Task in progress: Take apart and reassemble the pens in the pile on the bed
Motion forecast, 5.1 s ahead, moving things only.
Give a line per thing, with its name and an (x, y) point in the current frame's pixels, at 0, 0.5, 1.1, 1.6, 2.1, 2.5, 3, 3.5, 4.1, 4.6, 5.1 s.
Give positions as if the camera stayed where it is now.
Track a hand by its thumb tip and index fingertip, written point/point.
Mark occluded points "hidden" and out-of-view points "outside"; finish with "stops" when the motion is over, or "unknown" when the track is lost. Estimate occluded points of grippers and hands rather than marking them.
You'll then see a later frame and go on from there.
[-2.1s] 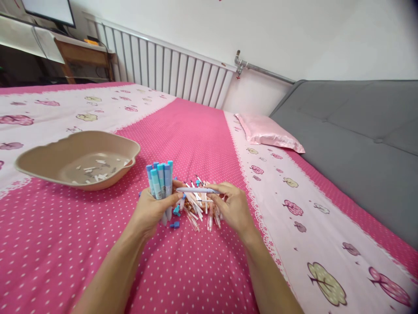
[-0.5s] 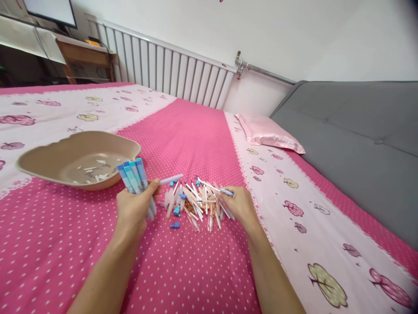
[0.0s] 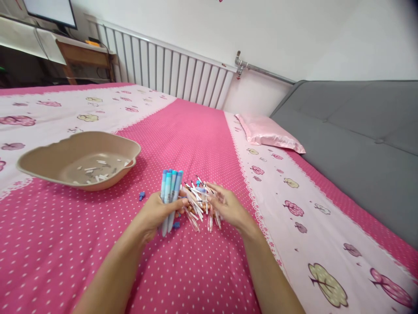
bunch of blue pens: (170, 194) (184, 208) (161, 191) (155, 187) (150, 187) (153, 187) (153, 186) (154, 186) (148, 185) (145, 185) (134, 184)
pale blue pen: hidden (202, 206) (201, 189) (186, 200) (185, 194) (188, 194) (191, 192) (190, 191) (182, 187) (179, 185) (167, 178)
blue pen end cap: (203, 190) (186, 169) stops
blue pen end cap: hidden hidden hidden hidden hidden hidden hidden hidden (219, 189) (220, 195) (228, 191)
left hand: (191, 200)/(187, 197) (203, 207)/(203, 207) (179, 187)/(180, 178) (177, 185)/(176, 182) (178, 184)/(170, 188) (179, 182)/(173, 190) (179, 185)/(174, 187) (178, 181)/(176, 186) (171, 180)/(167, 190) (169, 181)/(165, 188) (163, 180)/(156, 183)
right hand: (207, 196)/(205, 181) (201, 194)/(202, 200) (213, 183)/(213, 187) (193, 206)/(185, 214) (194, 202)/(190, 207) (198, 199)/(191, 192) (198, 198)/(193, 194) (204, 195)/(198, 189) (213, 190)/(208, 185) (208, 193)/(204, 189) (216, 190)/(212, 187)

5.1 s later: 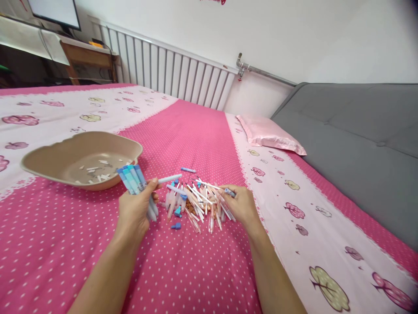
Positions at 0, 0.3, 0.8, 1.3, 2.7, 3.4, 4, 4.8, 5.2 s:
bunch of blue pens: (136, 184) (157, 190) (180, 207) (165, 195) (152, 185) (145, 184) (145, 186) (151, 185) (151, 184)
pale blue pen: (169, 179) (171, 189) (171, 189) hidden hidden hidden hidden hidden hidden
pale blue pen: hidden hidden hidden (208, 189) (185, 193) (181, 191) (185, 193) (194, 190) (195, 194)
blue pen end cap: (229, 192) (220, 196) hidden hidden hidden hidden hidden hidden hidden
left hand: (165, 180)/(158, 183) (178, 190)/(170, 186) (199, 211)/(198, 209) (183, 191)/(184, 191) (176, 182)/(173, 181) (171, 182)/(168, 177) (171, 179)/(163, 191) (176, 183)/(172, 191) (177, 183)/(172, 189)
right hand: (217, 191)/(213, 188) (213, 194)/(211, 186) (199, 197)/(196, 193) (219, 183)/(220, 187) (198, 201)/(199, 214) (199, 200)/(198, 215) (201, 199)/(194, 195) (210, 194)/(205, 188) (201, 200)/(198, 191)

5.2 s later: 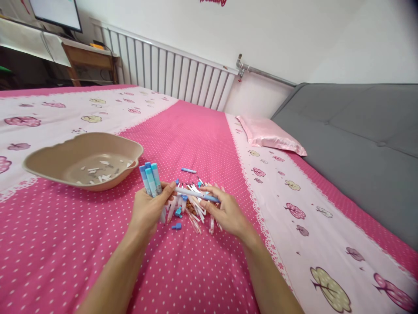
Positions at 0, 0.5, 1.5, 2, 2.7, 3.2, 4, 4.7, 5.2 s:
bunch of blue pens: (152, 184) (157, 185) (150, 185) (160, 190) (188, 205) (162, 192) (156, 190) (152, 184) (156, 184)
pale blue pen: (195, 194) (196, 194) (182, 192) (170, 192) (170, 192) hidden hidden hidden hidden
pale blue pen: hidden hidden hidden hidden hidden (208, 187) (188, 200) (190, 195) (194, 190)
left hand: (177, 183)/(173, 189) (180, 184)/(174, 194) (170, 181)/(163, 193) (181, 190)/(176, 187) (205, 212)/(202, 213) (181, 190)/(182, 189) (179, 187)/(181, 180) (179, 183)/(171, 196) (182, 189)/(180, 184)
right hand: (202, 200)/(199, 191) (204, 197)/(201, 192) (207, 194)/(201, 190) (214, 191)/(211, 185) (198, 199)/(195, 203) (224, 181)/(225, 185) (195, 205)/(190, 218) (200, 201)/(195, 195) (206, 195)/(201, 190)

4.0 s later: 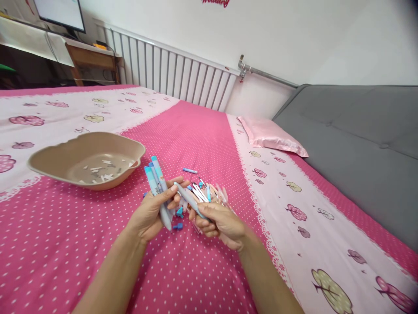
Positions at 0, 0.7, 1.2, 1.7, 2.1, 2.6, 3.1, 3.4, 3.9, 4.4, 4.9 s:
bunch of blue pens: (159, 189) (154, 184) (158, 184) (150, 181) (156, 183) (161, 187) (188, 207) (180, 206) (160, 190) (160, 189) (157, 186)
pale blue pen: (190, 200) (193, 195) (196, 190) (183, 184) (188, 188) (173, 188) (173, 188) hidden hidden hidden hidden
pale blue pen: hidden hidden hidden hidden hidden hidden hidden (206, 200) (190, 188) (188, 194) (192, 196)
blue pen end cap: hidden hidden hidden (228, 190) (221, 197) (221, 193) hidden hidden hidden hidden hidden
left hand: (181, 187)/(183, 181) (181, 183)/(173, 196) (185, 189)/(182, 184) (175, 181)/(172, 188) (178, 183)/(175, 190) (185, 192)/(179, 184) (207, 214)/(204, 219) (200, 202)/(202, 202) (183, 186)/(186, 181) (183, 187)/(185, 184) (183, 184)/(175, 197)
right hand: (198, 205)/(192, 218) (202, 201)/(197, 195) (208, 195)/(203, 190) (226, 190)/(221, 186) (215, 195)/(208, 193) (216, 195)/(215, 181) (199, 199)/(196, 193) (211, 191)/(210, 191) (204, 196)/(208, 195) (197, 202)/(195, 218) (199, 202)/(192, 202)

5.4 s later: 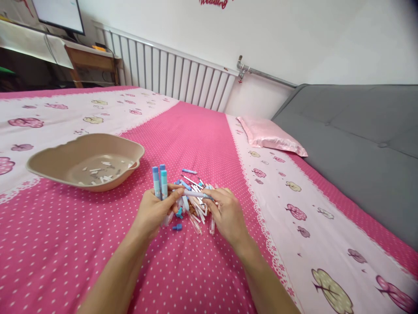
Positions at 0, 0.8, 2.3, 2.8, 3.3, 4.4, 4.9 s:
bunch of blue pens: (161, 188) (163, 189) (171, 194) (190, 208) (164, 191) (163, 187) (157, 187)
pale blue pen: hidden hidden hidden (203, 204) (203, 194) (190, 194) (192, 197)
left hand: (186, 190)/(185, 190) (188, 191)/(187, 195) (189, 196)/(185, 188) (208, 221)/(202, 223) (182, 187)/(184, 190) (182, 185)/(188, 185) (180, 184)/(179, 198)
right hand: (205, 198)/(200, 192) (209, 196)/(202, 190) (215, 194)/(209, 185) (194, 204)/(193, 204) (219, 184)/(220, 187) (201, 201)/(201, 216) (199, 202)/(194, 207)

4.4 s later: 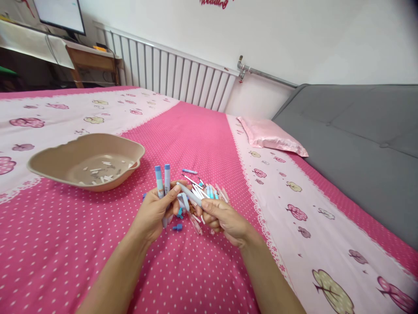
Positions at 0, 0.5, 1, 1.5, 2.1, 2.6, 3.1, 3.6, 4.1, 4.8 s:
bunch of blue pens: (163, 188) (157, 187) (163, 187) (161, 186) (160, 186) (157, 187) (190, 208) (162, 194) (160, 190) (157, 189)
pale blue pen: hidden hidden hidden hidden hidden hidden (201, 200) (201, 190) (194, 201) (190, 195)
left hand: (183, 185)/(188, 185) (180, 184)/(179, 198) (185, 190)/(186, 186) (179, 183)/(176, 203) (176, 182)/(173, 199) (178, 189)/(173, 185) (205, 217)/(199, 231) (177, 190)/(183, 180) (181, 185)/(184, 181) (181, 183)/(183, 187)
right hand: (201, 201)/(201, 216) (199, 202)/(195, 207) (204, 199)/(198, 196) (212, 195)/(203, 188) (207, 194)/(204, 193) (210, 196)/(210, 182) (197, 204)/(196, 198) (214, 187)/(217, 188) (199, 202)/(196, 204) (196, 204)/(191, 214)

